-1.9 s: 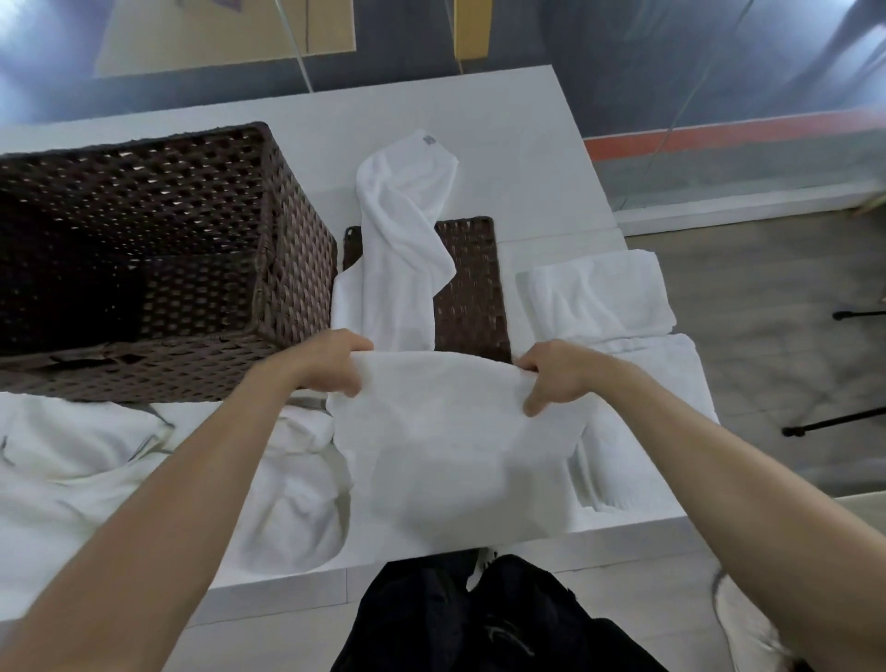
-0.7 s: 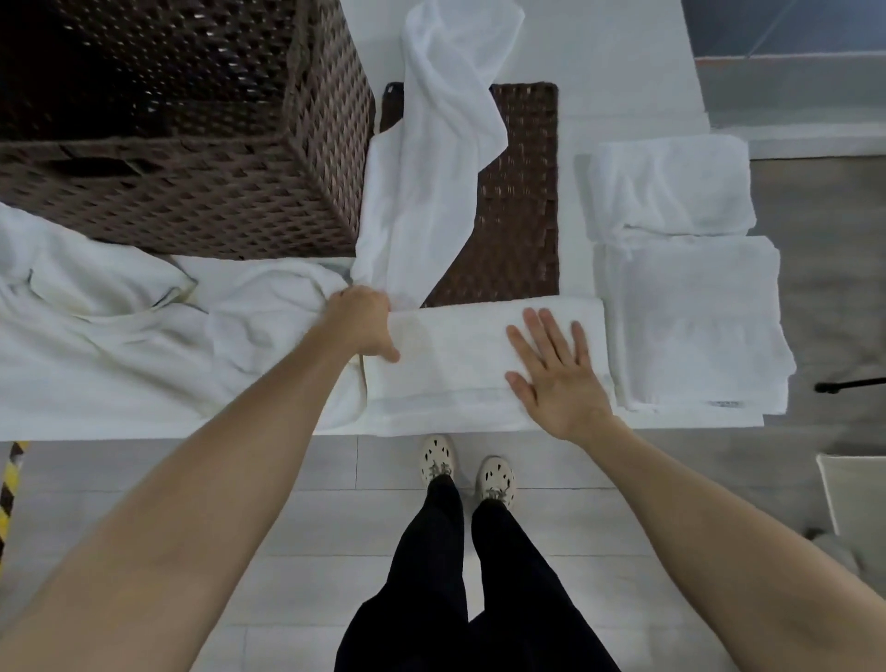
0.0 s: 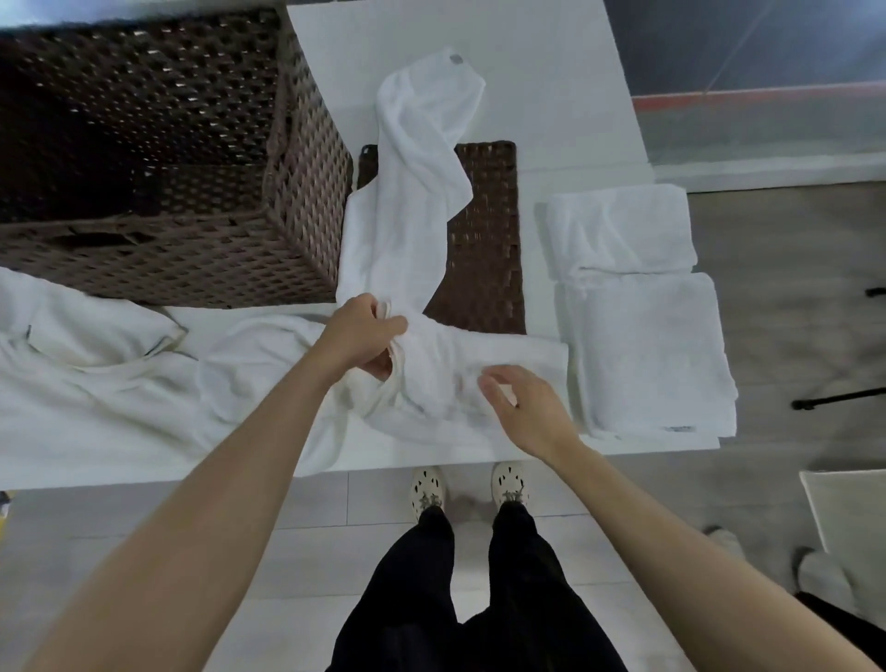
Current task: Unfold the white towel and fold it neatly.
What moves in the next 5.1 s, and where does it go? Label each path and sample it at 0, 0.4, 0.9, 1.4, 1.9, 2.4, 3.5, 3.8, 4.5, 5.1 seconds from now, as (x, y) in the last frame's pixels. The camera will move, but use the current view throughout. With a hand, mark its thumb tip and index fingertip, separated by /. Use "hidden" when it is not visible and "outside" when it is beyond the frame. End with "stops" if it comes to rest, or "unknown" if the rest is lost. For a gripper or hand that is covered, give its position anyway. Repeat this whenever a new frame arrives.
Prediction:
white towel: (457, 381) (535, 375) (531, 387) (533, 388) (519, 352) (602, 350) (716, 342) (721, 341) (681, 312) (681, 312)
left hand: (402, 325)/(382, 328) (489, 308)/(476, 295) (497, 351)/(452, 353) (503, 358)/(463, 342) (475, 331)/(470, 326) (522, 307)/(533, 289) (616, 349)/(573, 316) (622, 349)/(588, 313) (398, 336)/(372, 314) (390, 302)/(383, 288)
right hand: (482, 379)/(488, 368) (502, 374)/(505, 368) (567, 414)/(554, 414) (534, 408)/(566, 387) (532, 401)/(530, 362) (624, 334)/(636, 312) (699, 326)/(707, 328) (704, 326)/(725, 315) (500, 300)/(499, 291) (409, 301)/(405, 279)

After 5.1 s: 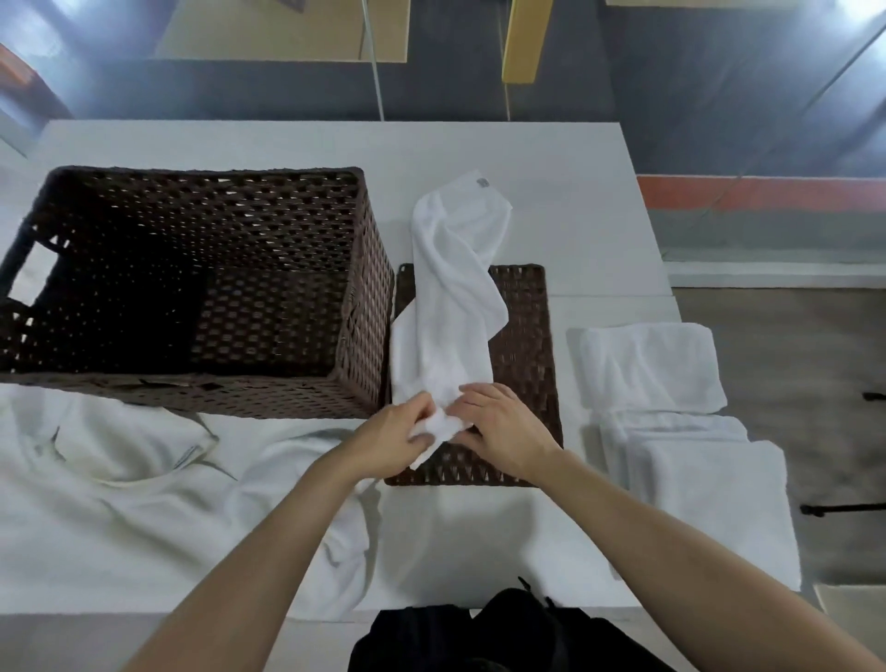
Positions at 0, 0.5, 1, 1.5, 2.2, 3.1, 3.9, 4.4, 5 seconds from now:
white towel with tag: (450, 312) (478, 321) (484, 341) (450, 304) (501, 254) (510, 195) (487, 292) (481, 444) (511, 406)
brown wicker basket: (201, 291) (201, 291) (198, 305) (181, 292) stops
left hand: (433, 435)/(427, 423) (458, 353)/(463, 357) (353, 364)/(343, 309) (440, 380)/(414, 341) (418, 191)/(400, 217) (382, 59)/(382, 63) (372, 360)/(358, 362) (338, 559)/(304, 566) (349, 306)/(336, 313)
right hand: (451, 436)/(447, 409) (530, 352)/(576, 390) (533, 353)/(566, 395) (456, 294)/(484, 342) (630, 206)/(663, 234) (677, 39)/(705, 73) (630, 371)/(596, 339) (600, 610)/(586, 603) (786, 379)/(760, 356)

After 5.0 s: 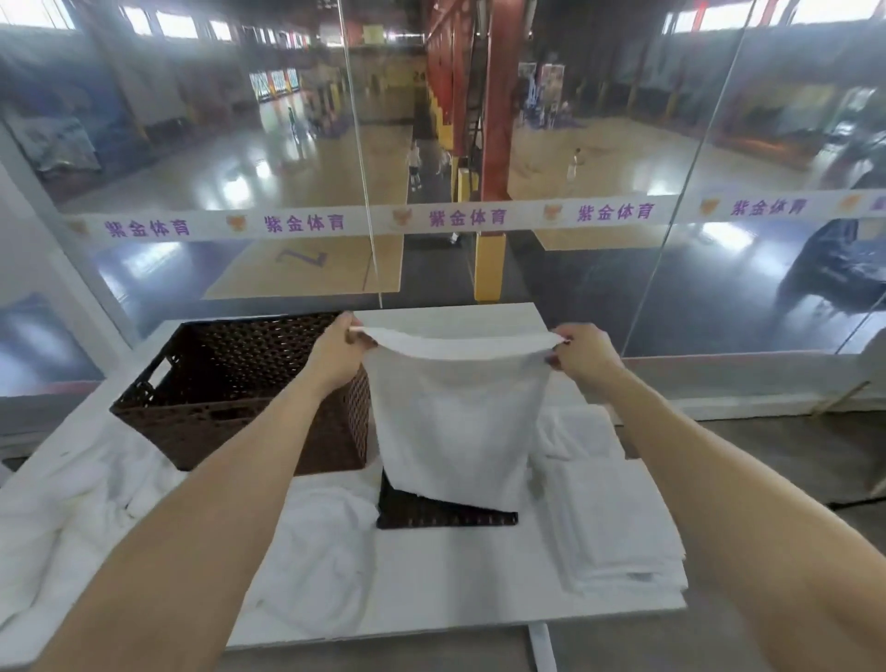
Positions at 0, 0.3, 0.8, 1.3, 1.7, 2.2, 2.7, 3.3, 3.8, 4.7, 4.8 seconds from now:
white towel with tag: (454, 416) (466, 228) (463, 420) (447, 567) (449, 535) (452, 533) stops
crumpled white towel: (316, 554) (316, 554) (316, 554) (316, 554) (316, 554) (329, 567) (260, 584) (280, 534) stops
left hand: (368, 339)/(362, 342) (347, 125)/(357, 123) (353, 440)/(350, 453) (347, 536)/(339, 531) (370, 453)/(364, 458) (370, 550)/(360, 501) (251, 553)/(274, 535) (379, 567)/(365, 556) (358, 657)/(370, 635) (366, 569)/(363, 567) (369, 538)/(371, 533)
right hand: (558, 356)/(547, 350) (644, 147)/(622, 126) (572, 486)/(552, 473) (561, 560)/(582, 586) (545, 472)/(551, 491) (477, 487)/(480, 469) (443, 527)/(452, 509) (480, 567)/(490, 559) (508, 668)/(512, 616) (499, 623)/(507, 596) (482, 632)/(504, 582)

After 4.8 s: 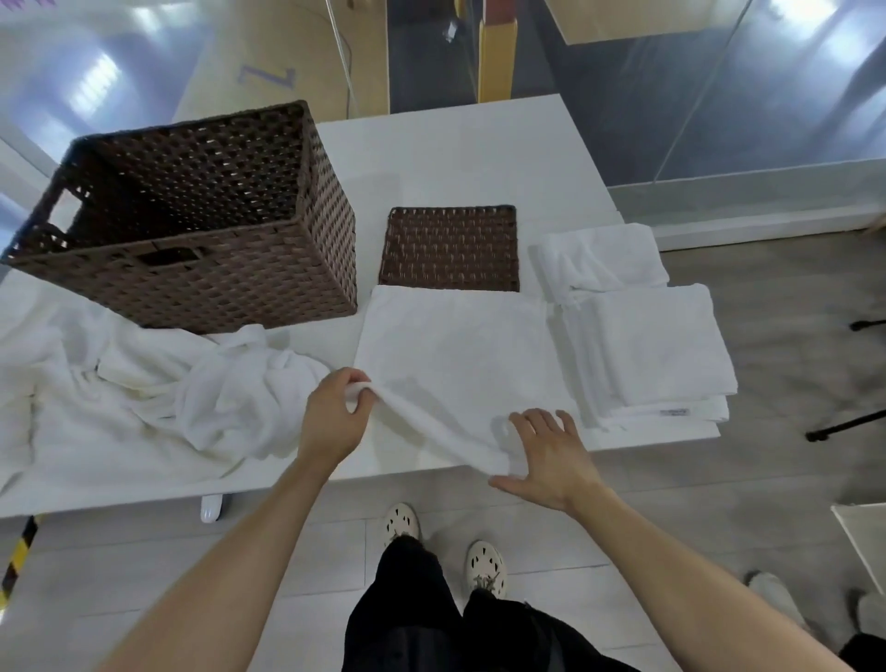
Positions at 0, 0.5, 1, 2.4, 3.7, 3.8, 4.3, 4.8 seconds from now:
white towel with tag: (464, 371) (445, 381) (442, 388) (447, 189) (463, 306) (461, 320) (460, 347) (462, 349)
left hand: (366, 391)/(367, 387) (336, 445)/(334, 426) (329, 471)/(337, 460) (277, 81)/(275, 69) (366, 262)/(365, 258) (359, 300)/(360, 296) (382, 364)/(371, 366) (405, 314)/(404, 303)
right hand: (496, 472)/(519, 424) (513, 471)/(530, 481) (526, 479)/(534, 492) (622, 82)/(617, 71) (578, 262)/(572, 266) (572, 297)/(566, 304) (551, 376)/(556, 379) (539, 322)/(533, 313)

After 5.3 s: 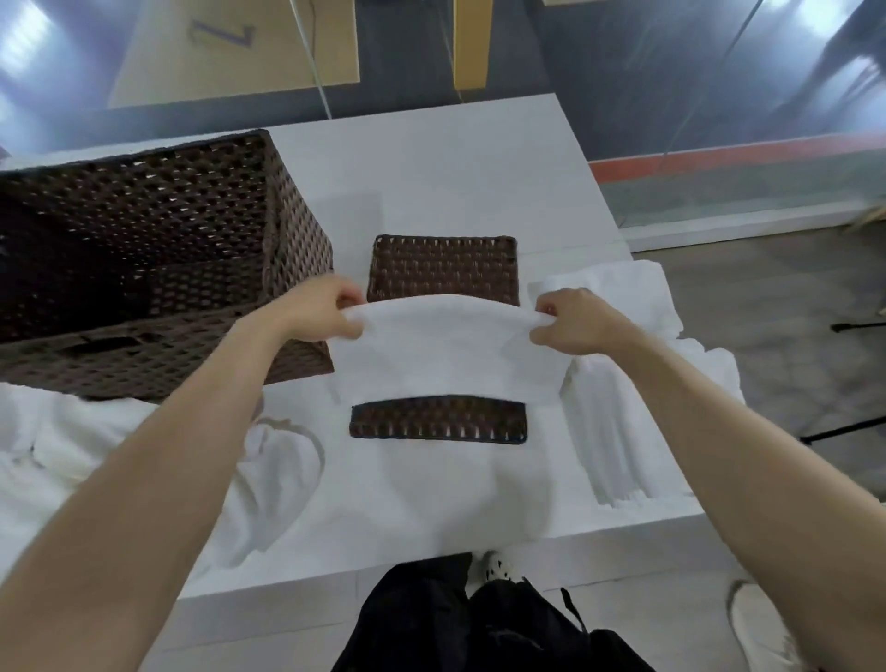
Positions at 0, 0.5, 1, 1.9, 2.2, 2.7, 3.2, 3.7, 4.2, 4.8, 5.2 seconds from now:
white towel with tag: (450, 346) (446, 418) (442, 414) (500, 399) (497, 401) (486, 396) (529, 408) (676, 440) (671, 422) (678, 408) (676, 412)
left hand: (358, 333)/(363, 320) (377, 460)/(358, 449) (378, 441)/(349, 457) (470, 415)/(440, 418) (491, 423)/(452, 429) (471, 401)/(455, 376) (533, 342)/(520, 323) (713, 383)/(687, 381) (681, 380)/(639, 355) (655, 364)/(653, 321) (679, 437)/(654, 353)
right hand: (539, 335)/(545, 331) (529, 452)/(544, 442) (459, 417)/(463, 377) (540, 375)/(537, 372) (538, 378)/(546, 346) (508, 380)/(501, 368) (596, 433)/(583, 401) (758, 464)/(740, 460) (746, 442)/(731, 452) (731, 431)/(752, 460) (699, 421)/(701, 377)

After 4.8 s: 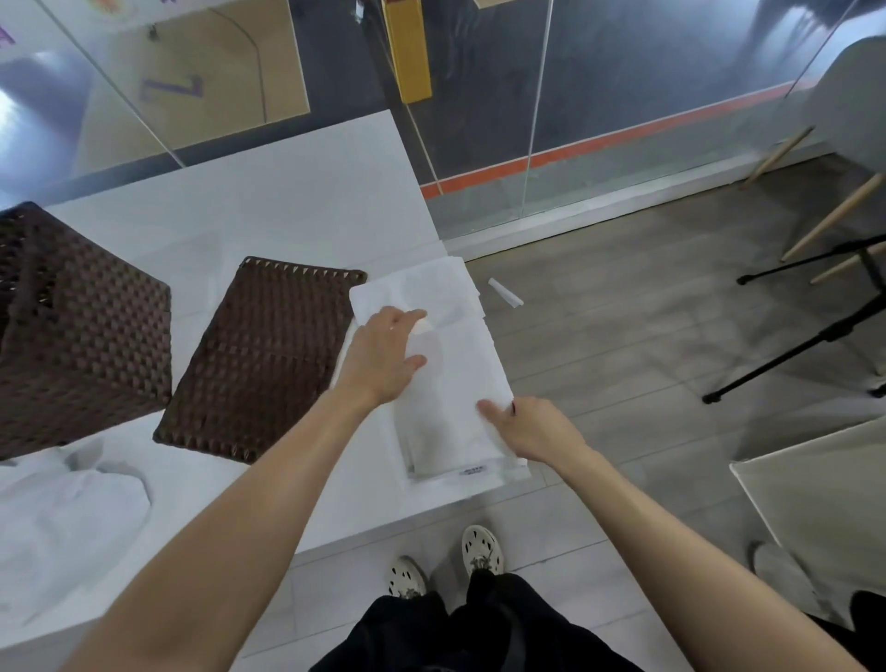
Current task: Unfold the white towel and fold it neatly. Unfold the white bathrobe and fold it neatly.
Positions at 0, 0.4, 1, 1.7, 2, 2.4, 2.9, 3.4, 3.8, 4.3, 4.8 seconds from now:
crumpled white towel: (66, 533) (66, 533) (66, 533) (66, 533) (66, 533) (66, 533) (47, 540) outside (11, 431) (12, 436) (66, 384)
flat brown wicker lid: (263, 360) (263, 360) (263, 360) (223, 359) (189, 338) (100, 333) stops
left hand: (421, 357)/(419, 318) (444, 422)/(422, 347) (243, 465)/(235, 444) (145, 485)/(155, 464) (134, 448)/(146, 431) (70, 442)/(77, 439) (6, 544)/(4, 534) outside outside (12, 371)/outside outside
right hand: (483, 410)/(510, 433) (463, 405)/(469, 362) (314, 422)/(321, 407) (242, 455)/(247, 413) (265, 426)/(247, 390) (201, 399)/(213, 393) (67, 539)/(107, 481) outside (63, 367)/(60, 340) outside (194, 358)/(219, 340)

